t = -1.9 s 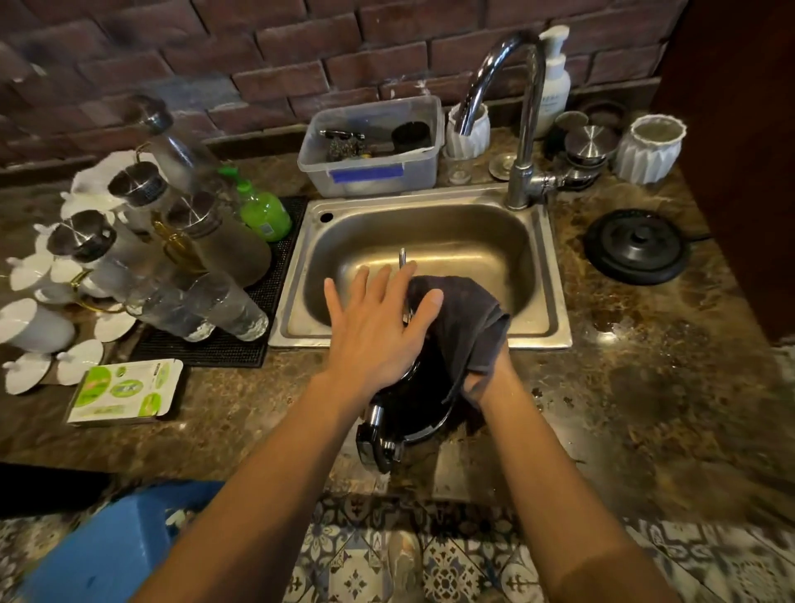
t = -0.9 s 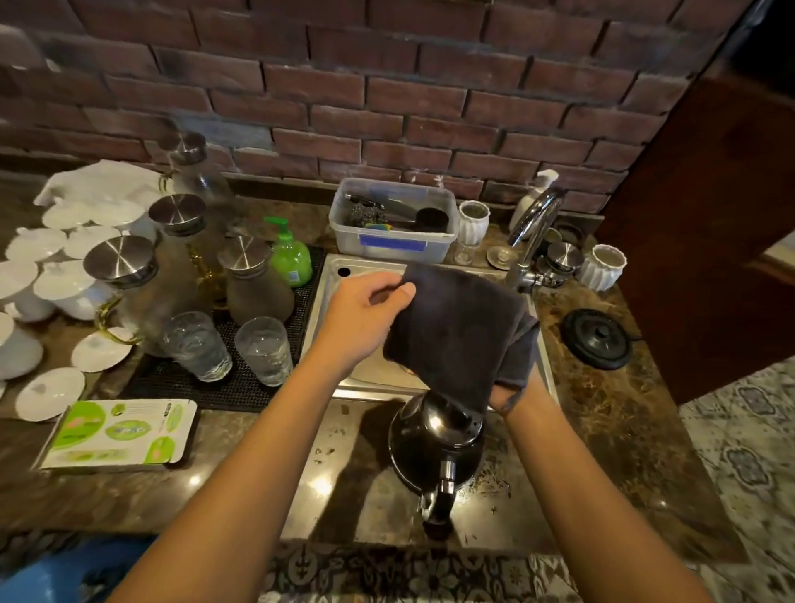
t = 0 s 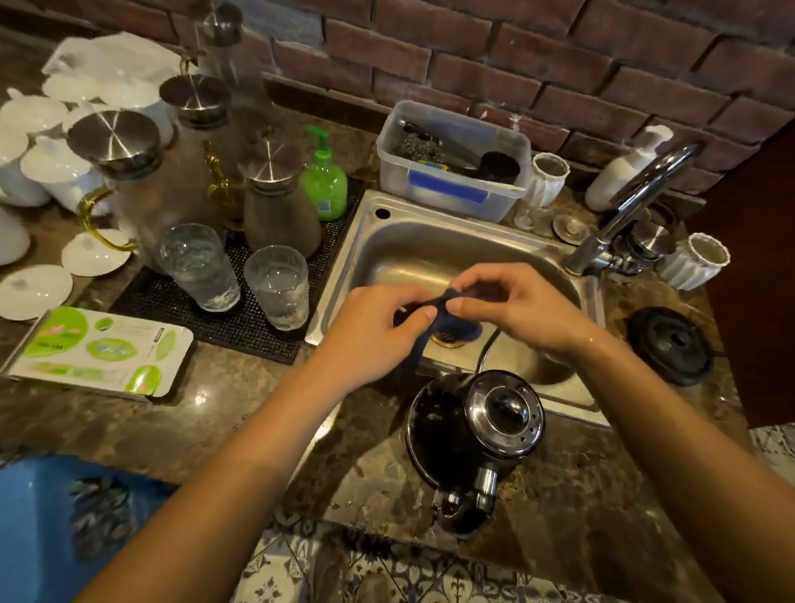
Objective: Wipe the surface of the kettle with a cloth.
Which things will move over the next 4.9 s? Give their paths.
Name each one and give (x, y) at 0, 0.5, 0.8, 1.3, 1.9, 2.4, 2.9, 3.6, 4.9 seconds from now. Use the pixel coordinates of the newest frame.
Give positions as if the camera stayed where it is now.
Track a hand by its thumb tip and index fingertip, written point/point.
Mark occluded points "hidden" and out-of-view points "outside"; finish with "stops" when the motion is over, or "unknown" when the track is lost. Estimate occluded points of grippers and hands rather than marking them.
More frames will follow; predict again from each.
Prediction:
black gooseneck kettle: (472, 433) (472, 433) (472, 433) (484, 453) (471, 459) (478, 457) (490, 450) (471, 451) (470, 455)
dark grey cloth: (437, 329) (424, 447) (431, 447) (460, 446) (438, 437) (444, 452) (448, 449) (442, 428) (455, 408)
left hand: (432, 306)/(446, 305) (456, 371)/(467, 369) (453, 377)/(468, 362) (459, 401)/(470, 368) (477, 365)/(508, 385) (442, 388)/(459, 372) (456, 439)/(449, 389) (450, 381)/(470, 371) (488, 360)/(502, 385)
right hand: (454, 305)/(447, 298) (457, 394)/(452, 393) (468, 395)/(449, 384) (493, 356)/(487, 317) (493, 361)/(482, 342) (496, 357)/(483, 342) (494, 357)/(478, 350) stops

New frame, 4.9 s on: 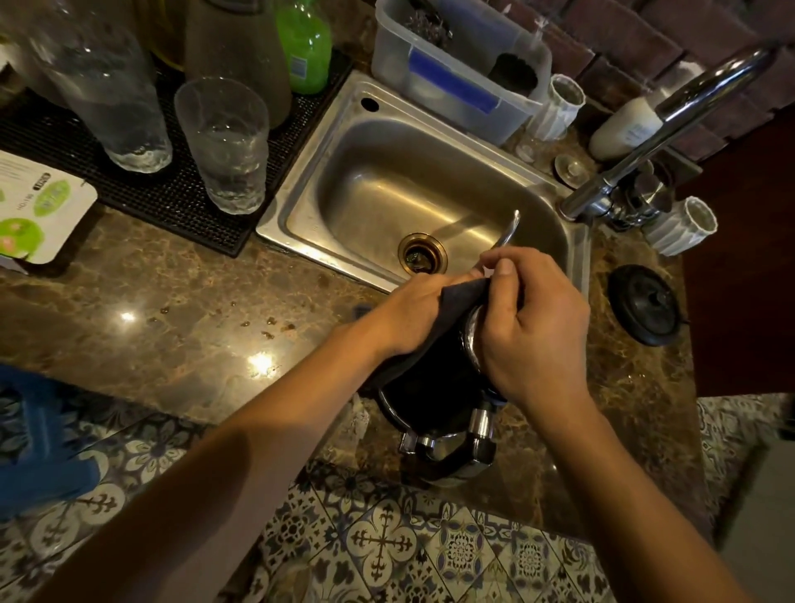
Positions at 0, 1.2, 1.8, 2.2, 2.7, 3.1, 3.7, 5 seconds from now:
black gooseneck kettle: (445, 379) (443, 374) (442, 363) (471, 384) stops
dark grey cloth: (435, 326) (420, 336) (412, 417) (391, 426) (407, 509) (561, 525) (675, 499) (618, 455)
left hand: (487, 271)/(494, 305) (468, 273)/(480, 301) (395, 389)/(399, 438) (362, 339)/(422, 348) (449, 412)/(490, 406) unknown
right hand: (505, 263)/(486, 257) (497, 261)/(486, 267) (495, 259)/(484, 272) (470, 324)/(456, 319) (640, 590)/(532, 560) outside outside (645, 535)/(639, 517)

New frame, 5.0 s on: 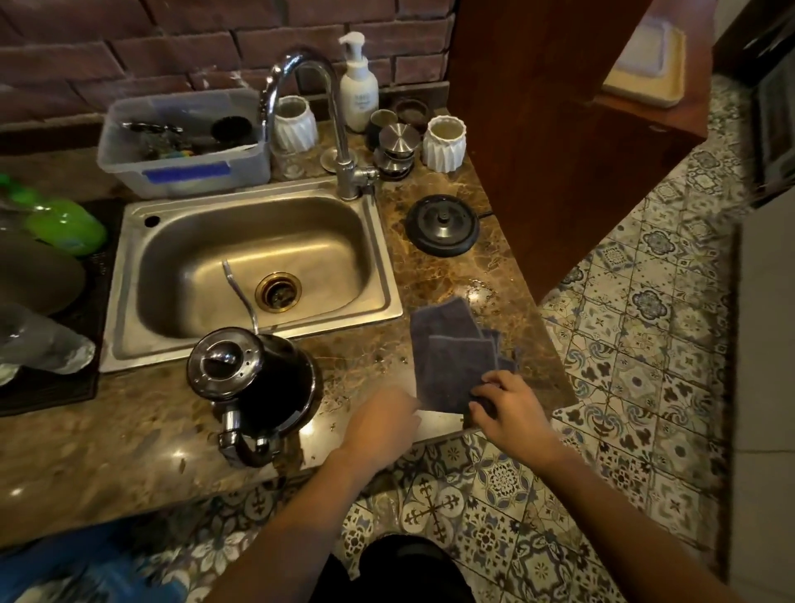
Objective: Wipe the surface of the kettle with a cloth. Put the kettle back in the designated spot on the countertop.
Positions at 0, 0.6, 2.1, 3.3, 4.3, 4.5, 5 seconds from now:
black gooseneck kettle: (252, 379) (252, 379) (304, 342) (453, 203) (453, 184) (453, 187) (462, 197)
left hand: (420, 409)/(421, 395) (113, 393)/(161, 384) (245, 379)/(273, 375) (411, 240)/(424, 244) (415, 219)/(424, 223) (417, 221)/(425, 225) (425, 224)/(430, 227)
right hand: (473, 406)/(476, 394) (258, 407)/(248, 410) (300, 362)/(301, 411) (478, 197)/(472, 237) (478, 169)/(468, 209) (476, 171)/(467, 209) (490, 189)/(480, 227)

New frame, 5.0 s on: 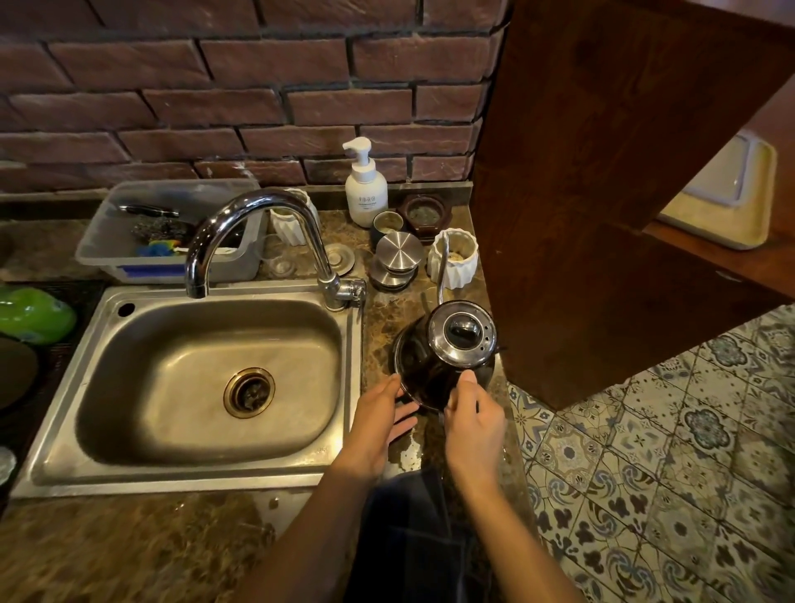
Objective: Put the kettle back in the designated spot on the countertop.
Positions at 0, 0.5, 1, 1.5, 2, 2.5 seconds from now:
black gooseneck kettle: (445, 354) (438, 364) (441, 371) (440, 347) (438, 334) (432, 344)
left hand: (397, 378)/(407, 374) (392, 388)/(402, 387) (389, 398)/(402, 394) (394, 370)/(402, 369) (396, 363)/(399, 360) (398, 378)/(398, 372)
right hand: (468, 375)/(451, 417) (457, 391)/(443, 430) (463, 404)/(446, 442) (457, 365)/(439, 400) (456, 345)/(435, 378) (437, 363)/(426, 391)

